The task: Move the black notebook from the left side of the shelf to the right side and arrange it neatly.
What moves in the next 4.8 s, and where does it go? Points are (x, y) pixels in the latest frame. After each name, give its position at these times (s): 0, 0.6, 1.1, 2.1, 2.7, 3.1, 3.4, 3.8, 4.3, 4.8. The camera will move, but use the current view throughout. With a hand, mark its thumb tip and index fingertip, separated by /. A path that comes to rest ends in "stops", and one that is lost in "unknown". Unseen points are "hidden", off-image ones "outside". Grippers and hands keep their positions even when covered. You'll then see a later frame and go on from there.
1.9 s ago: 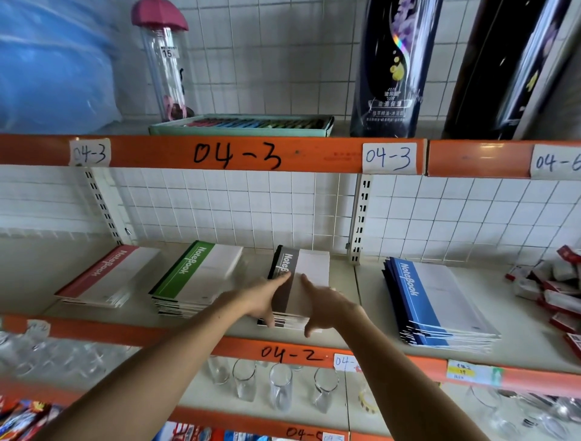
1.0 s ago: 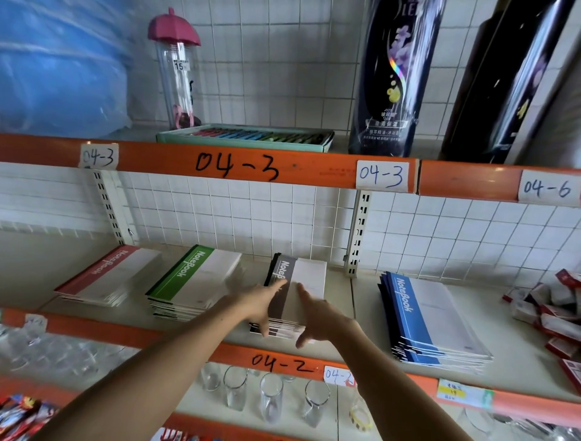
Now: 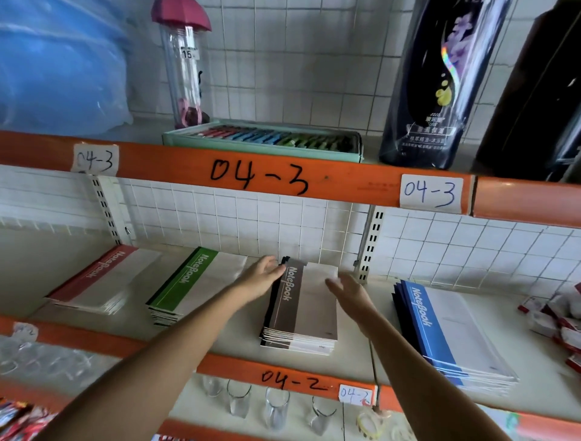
left hand: (285, 267)/(276, 261) (277, 260)/(293, 268) (280, 265)/(294, 273) (270, 255)/(295, 271) (267, 264)/(289, 266) (258, 259)/(279, 262) (279, 254)/(288, 257) (279, 245)/(287, 247) (286, 247)/(284, 245) (286, 278)/(292, 281)
right hand: (325, 281)/(334, 276) (335, 272)/(318, 276) (331, 274)/(319, 278) (345, 271)/(322, 272) (353, 276)/(339, 274) (361, 274)/(352, 272) (338, 260)/(340, 261) (342, 254)/(337, 259) (332, 257)/(335, 254) (327, 283)/(330, 285)

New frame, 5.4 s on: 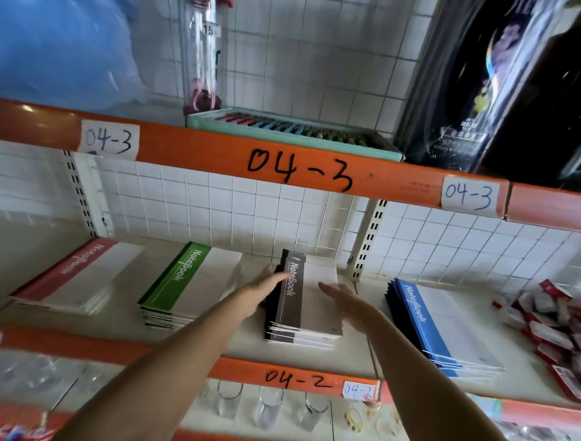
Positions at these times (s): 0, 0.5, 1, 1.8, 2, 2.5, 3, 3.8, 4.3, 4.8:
stack of black and grey notebooks: (306, 296) (302, 296) (303, 294) (305, 296) (306, 297) (307, 287) (303, 278) stops
left hand: (293, 273)/(284, 266) (308, 288)/(289, 269) (284, 335)/(294, 276) (271, 349)/(293, 283) (273, 351)/(295, 285) (274, 333)/(295, 271) (270, 317)/(293, 264) (269, 311)/(293, 263) (269, 293)/(295, 260) (289, 320)/(295, 262)
right hand: (316, 279)/(327, 290) (306, 290)/(322, 294) (295, 314)/(314, 278) (318, 358)/(321, 285) (317, 355)/(322, 285) (315, 343)/(323, 273) (310, 326)/(319, 265) (311, 324)/(317, 264) (314, 321)/(318, 265) (311, 321)/(318, 269)

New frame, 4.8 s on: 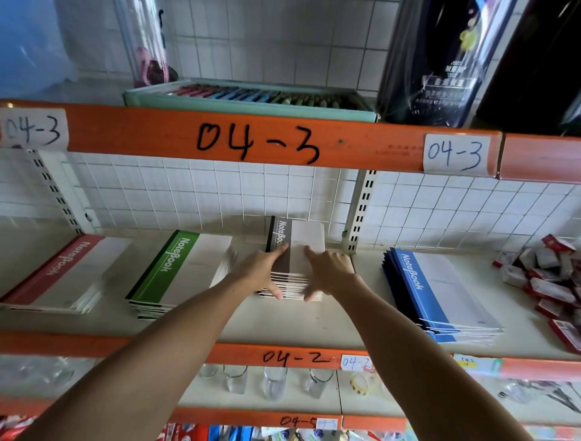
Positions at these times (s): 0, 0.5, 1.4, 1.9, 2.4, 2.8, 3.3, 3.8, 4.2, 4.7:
stack of black and grey notebooks: (294, 256) (295, 256) (296, 256) (296, 256) (296, 256) (296, 256) (293, 258) (294, 281) (296, 296) (297, 293)
left hand: (283, 300)/(286, 241) (269, 303)/(285, 244) (262, 292)/(286, 241) (263, 295)/(286, 243) (287, 249)/(275, 258) (290, 262)/(272, 264) (287, 264)/(266, 266) (286, 289)/(258, 292) (287, 307)/(259, 308) (285, 268)/(270, 279)
right hand: (306, 299)/(310, 247) (306, 297)/(309, 243) (312, 304)/(313, 244) (309, 305)/(306, 253) (311, 251)/(322, 267) (304, 261)/(317, 269) (302, 263)/(311, 277) (305, 281)/(314, 298) (307, 295)/(318, 316) (313, 261)/(326, 277)

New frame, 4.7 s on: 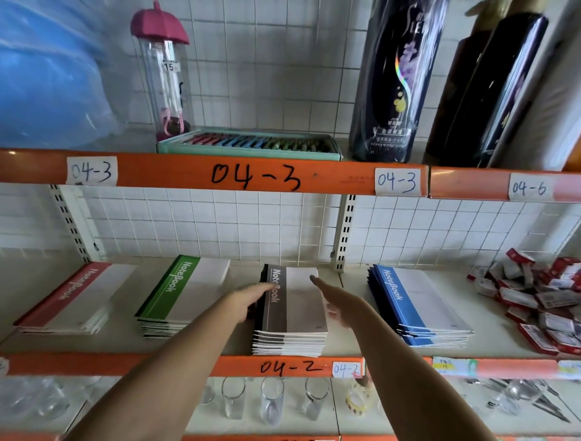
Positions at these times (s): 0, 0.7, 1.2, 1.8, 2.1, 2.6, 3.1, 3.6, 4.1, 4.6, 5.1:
stack of black and grey notebooks: (290, 306) (290, 305) (291, 305) (287, 300) (288, 303) (288, 306) (288, 305) (284, 290) stops
left hand: (279, 283)/(266, 294) (267, 265)/(273, 281) (262, 275)/(261, 275) (263, 273)/(264, 269) (267, 276)/(267, 274) (276, 285)/(265, 291) (288, 305)/(260, 313) (286, 291)/(266, 301) (275, 257)/(268, 278) (273, 254)/(270, 276) (268, 266)/(266, 282)
right hand: (303, 275)/(316, 291) (325, 260)/(321, 271) (312, 272)/(306, 276) (308, 265)/(309, 268) (304, 272)/(309, 276) (305, 286)/(305, 301) (293, 310)/(302, 316) (285, 291)/(303, 296) (297, 252)/(303, 267) (309, 257)/(293, 282) (295, 260)/(297, 266)

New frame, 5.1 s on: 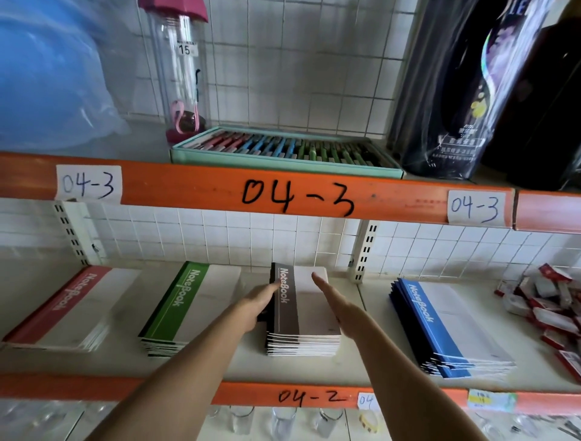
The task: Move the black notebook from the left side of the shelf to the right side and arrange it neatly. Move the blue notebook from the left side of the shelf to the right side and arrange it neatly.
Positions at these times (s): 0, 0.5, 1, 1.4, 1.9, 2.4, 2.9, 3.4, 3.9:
stack of blue notebooks: (446, 326) (446, 326) (446, 326) (446, 326) (446, 326) (446, 326) (461, 331) (455, 327) (447, 323)
left hand: (284, 279)/(279, 294) (279, 289)/(273, 298) (280, 289)/(272, 298) (280, 292)/(266, 280) (318, 283)/(314, 267) (398, 295)/(388, 280) (439, 323)/(426, 315) (431, 322)/(407, 308) (432, 304)/(397, 293)
right hand: (316, 275)/(315, 279) (309, 284)/(308, 298) (308, 298)/(313, 309) (295, 303)/(310, 280) (336, 301)/(348, 282) (426, 308)/(437, 290) (455, 328)/(464, 306) (457, 329)/(466, 319) (447, 317)/(454, 299)

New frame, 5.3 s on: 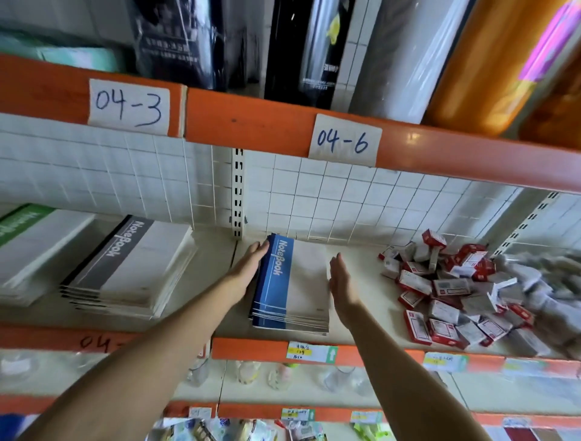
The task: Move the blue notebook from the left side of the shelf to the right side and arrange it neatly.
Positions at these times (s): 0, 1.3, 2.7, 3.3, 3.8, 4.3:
left hand: (275, 239)/(265, 244) (276, 255)/(273, 249) (262, 337)/(280, 271) (257, 335)/(279, 271) (259, 333)/(283, 270) (259, 332)/(287, 270)
right hand: (337, 259)/(329, 256) (316, 255)/(317, 253) (295, 342)/(305, 266) (297, 337)/(304, 267) (305, 334)/(310, 267) (314, 330)/(313, 266)

